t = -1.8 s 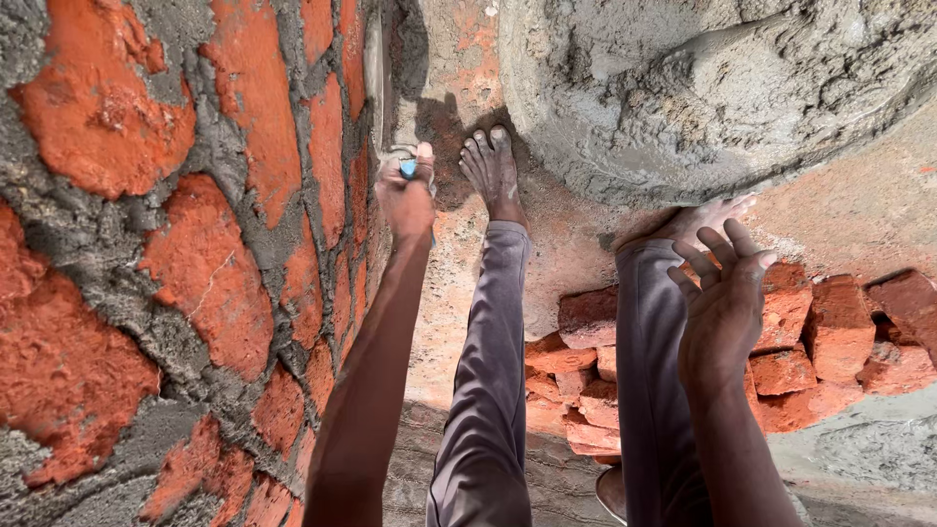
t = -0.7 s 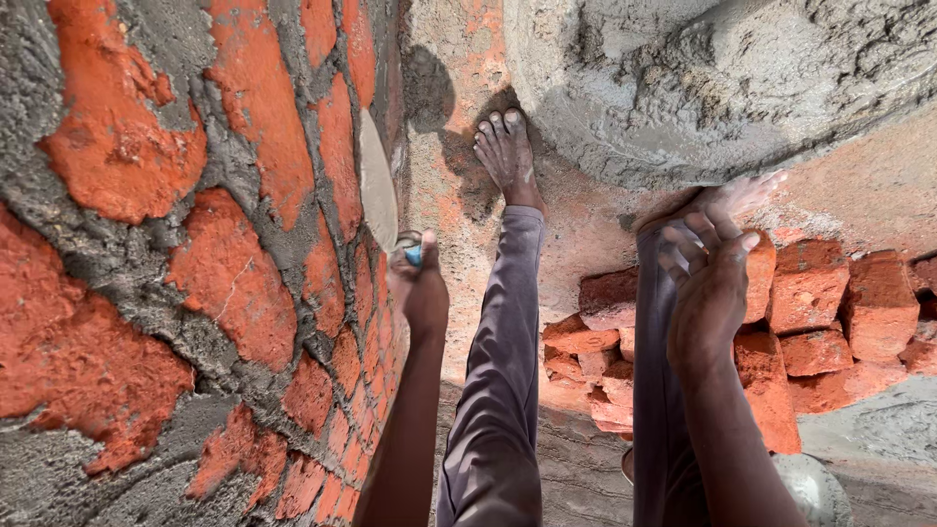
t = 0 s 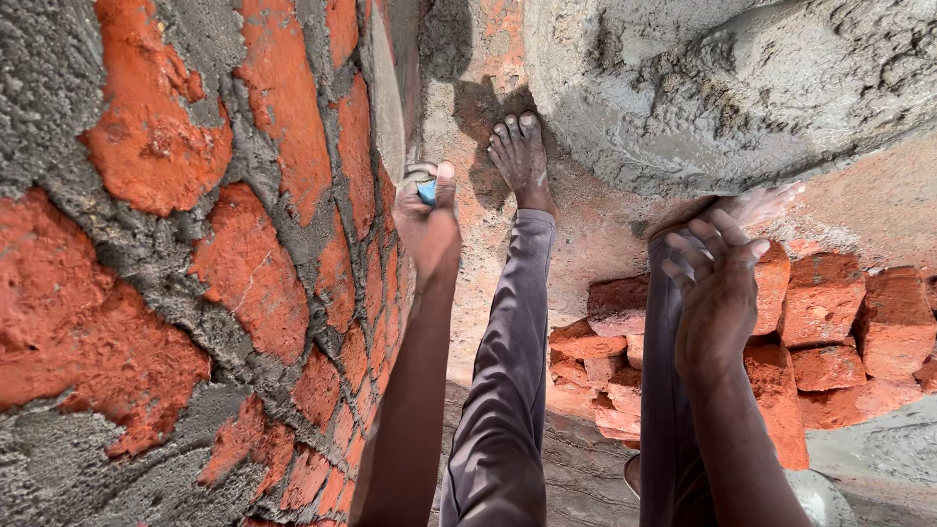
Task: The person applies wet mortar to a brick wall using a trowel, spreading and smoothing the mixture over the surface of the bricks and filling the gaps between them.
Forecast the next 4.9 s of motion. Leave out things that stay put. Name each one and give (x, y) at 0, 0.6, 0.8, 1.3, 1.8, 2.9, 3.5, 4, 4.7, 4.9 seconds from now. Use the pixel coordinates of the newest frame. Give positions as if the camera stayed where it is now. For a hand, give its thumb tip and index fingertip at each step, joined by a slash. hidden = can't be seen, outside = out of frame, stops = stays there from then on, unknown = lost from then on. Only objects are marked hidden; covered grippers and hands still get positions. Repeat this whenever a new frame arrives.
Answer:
steel trowel with blue handle: (391, 132) (596, 110) (660, 100) (735, 169) (555, 86) (360, 204) (378, 221) (347, 279) (385, 255) (345, 266)
left hand: (443, 174)/(432, 180) (520, 149)/(504, 148) (583, 126)/(583, 113) (685, 175)/(658, 152) (554, 140)/(530, 123) (439, 236)/(414, 233) (441, 278)/(423, 268) (416, 321)/(402, 311) (428, 311)/(416, 307) (414, 307)/(395, 293)
right hand: (760, 250)/(714, 216) (741, 265)/(697, 234) (757, 271)/(715, 238) (857, 295)/(815, 257) (819, 264)/(791, 226) (824, 245)/(784, 203) (815, 249)/(768, 203) (796, 239)/(753, 198) (800, 240)/(748, 199) (805, 246)/(756, 201)

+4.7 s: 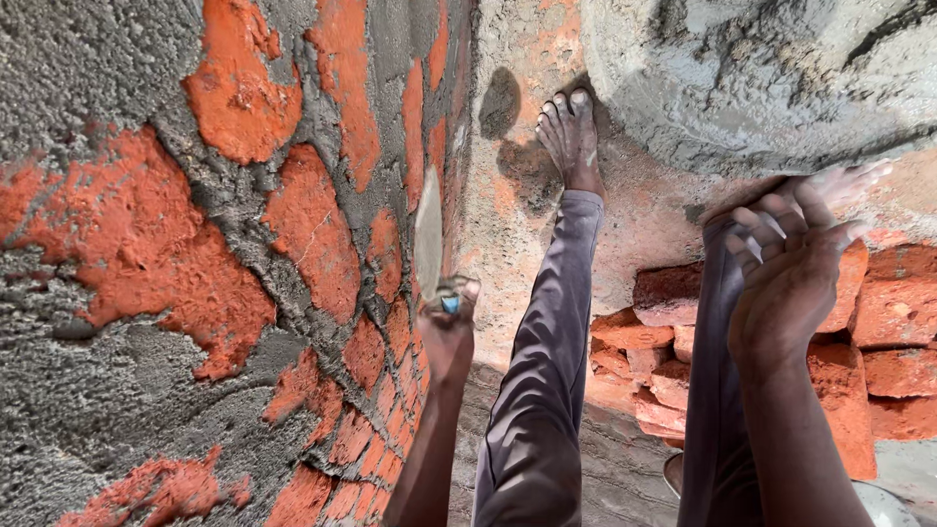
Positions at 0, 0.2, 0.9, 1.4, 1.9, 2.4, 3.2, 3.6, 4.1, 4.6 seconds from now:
steel trowel with blue handle: (429, 252) (393, 261) (441, 135) (414, 137) (402, 102) (396, 139) (378, 79) (425, 46) (564, 153) outside
left hand: (469, 306)/(456, 303) (456, 300)/(437, 288) (504, 188)/(490, 195) (501, 175)/(492, 174) (470, 177)/(451, 156) (469, 191)/(464, 189) (491, 141)/(485, 142) (476, 122)/(472, 103) (593, 219)/(590, 239) (628, 418)/(589, 374)
right hand: (852, 233)/(796, 194) (857, 239)/(804, 196) (869, 248)/(801, 207) (868, 242)/(801, 203) (877, 240)/(810, 202) (865, 236)/(799, 199) (863, 247)/(792, 209) (848, 249)/(789, 214) (727, 244)/(684, 241) outside/(898, 236)

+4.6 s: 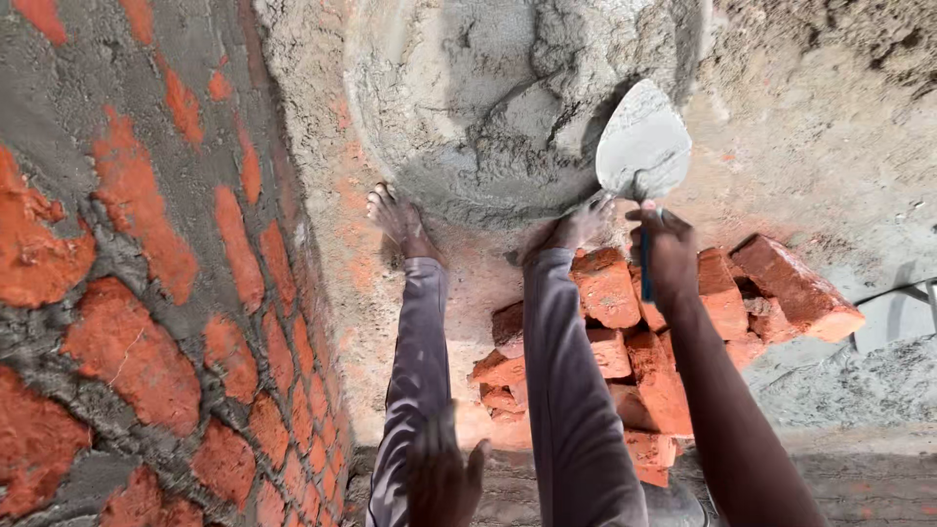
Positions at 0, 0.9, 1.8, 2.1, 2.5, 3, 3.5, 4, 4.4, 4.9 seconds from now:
steel trowel with blue handle: (644, 158) (626, 191) (440, 141) (393, 190) (320, 216) (291, 270) (278, 254) (275, 285) (297, 233) (289, 232)
left hand: (493, 430)/(460, 402) (425, 460)/(413, 451) (430, 465)/(414, 456) (393, 486)/(369, 466) (377, 492)/(359, 472) (379, 502)/(363, 483) (392, 492)/(378, 484) stops
right hand: (644, 210)/(629, 224) (615, 237)/(636, 246) (482, 193)/(503, 194) (411, 256)/(435, 245) (344, 268)/(366, 264) (322, 319)/(343, 311) (321, 308)/(335, 296) (316, 330)/(328, 325) (327, 303)/(341, 298) (314, 299)/(325, 286)

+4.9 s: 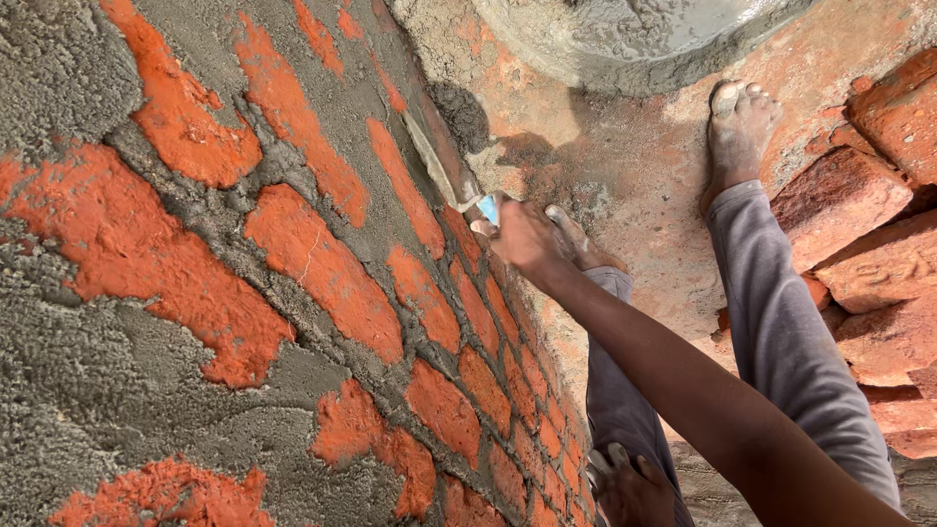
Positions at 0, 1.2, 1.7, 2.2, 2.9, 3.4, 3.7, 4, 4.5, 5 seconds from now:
steel trowel with blue handle: (447, 173) (436, 112) (465, 173) outside outside (508, 116) (497, 210) (476, 221) (498, 237) (517, 259)
left hand: (631, 454)/(604, 447) (629, 451)/(597, 440) (634, 457)/(599, 446) (646, 454)/(608, 448) (648, 448)/(613, 442) (633, 467)/(600, 455) (634, 467)/(603, 455) (619, 468)/(591, 455) (607, 464)/(584, 450) (612, 469)/(591, 454)
right hand: (487, 237)/(494, 224) (481, 167)/(495, 139) (501, 219)/(517, 200) (797, 6)/(837, 9) (609, 43)/(617, 36) (539, 178)/(545, 158) (524, 243)/(532, 235) (522, 250)/(528, 256) (532, 263)/(542, 264) (539, 295)/(548, 297)

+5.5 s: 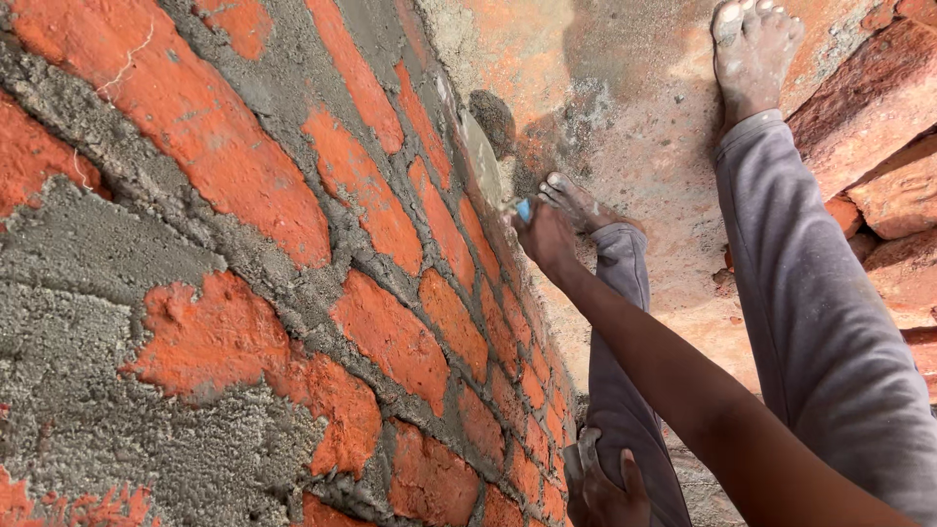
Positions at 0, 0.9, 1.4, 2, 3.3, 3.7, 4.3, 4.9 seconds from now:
steel trowel with blue handle: (486, 170) (454, 145) (451, 215) (443, 136) (429, 191) outside outside (889, 109)
left hand: (623, 447)/(594, 428) (650, 449)/(616, 446) (654, 444)/(622, 440) (656, 445)/(628, 441) (662, 436)/(638, 434) (639, 420)/(611, 415) (600, 405)/(579, 401) (591, 412)/(569, 408)
right hand: (515, 221)/(523, 218) (484, 195)/(486, 181) (493, 247)/(512, 237) (491, 184)/(505, 156) (485, 245)/(499, 216) outside outside (782, 141)/(783, 122)

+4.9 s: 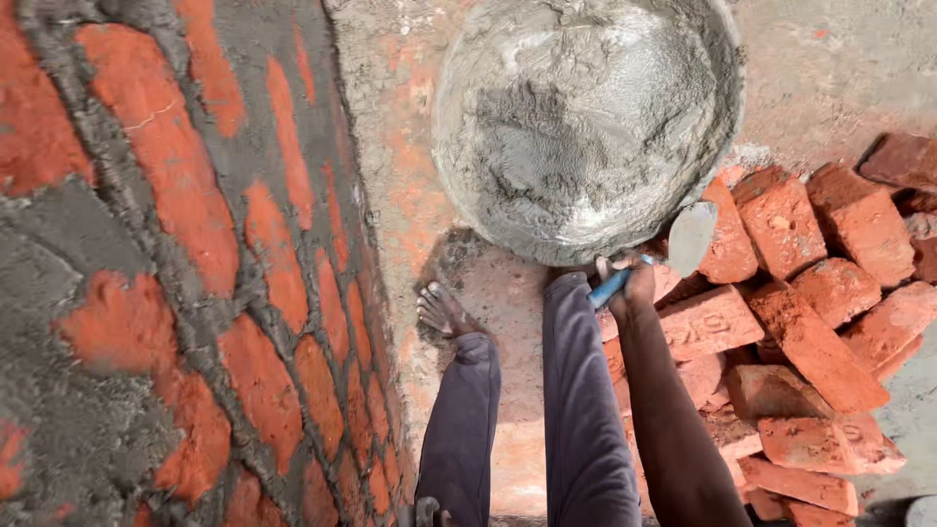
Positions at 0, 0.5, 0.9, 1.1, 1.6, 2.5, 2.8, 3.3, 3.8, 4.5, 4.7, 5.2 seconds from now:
steel trowel with blue handle: (684, 246) (651, 194) (589, 147) (575, 142) (573, 153) (553, 124) (413, 193) (314, 251) (312, 206) (313, 163) (281, 94) (318, 138)
round metal mortar pan: (589, 120) (599, 74) stops
left hand: (455, 479)/(436, 474) (458, 478)/(440, 474) (474, 477)/(453, 467) (475, 481)/(458, 473) (469, 472)/(452, 462) (476, 456)/(460, 452) (472, 455)/(459, 450) (487, 457)/(466, 436) (466, 457)/(456, 457) (458, 454)/(450, 457) (463, 457)/(455, 462) (453, 457)/(446, 461)
right hand: (622, 255)/(624, 243) (658, 242)/(669, 248) (590, 188)/(605, 195) (575, 189)/(597, 186) (587, 198)/(601, 194) (548, 183)/(564, 197) (415, 256)/(423, 238) (353, 358)/(368, 319) (347, 294)/(372, 285) (339, 236)/(361, 218) (318, 186)/(334, 173) (362, 193)/(381, 174)

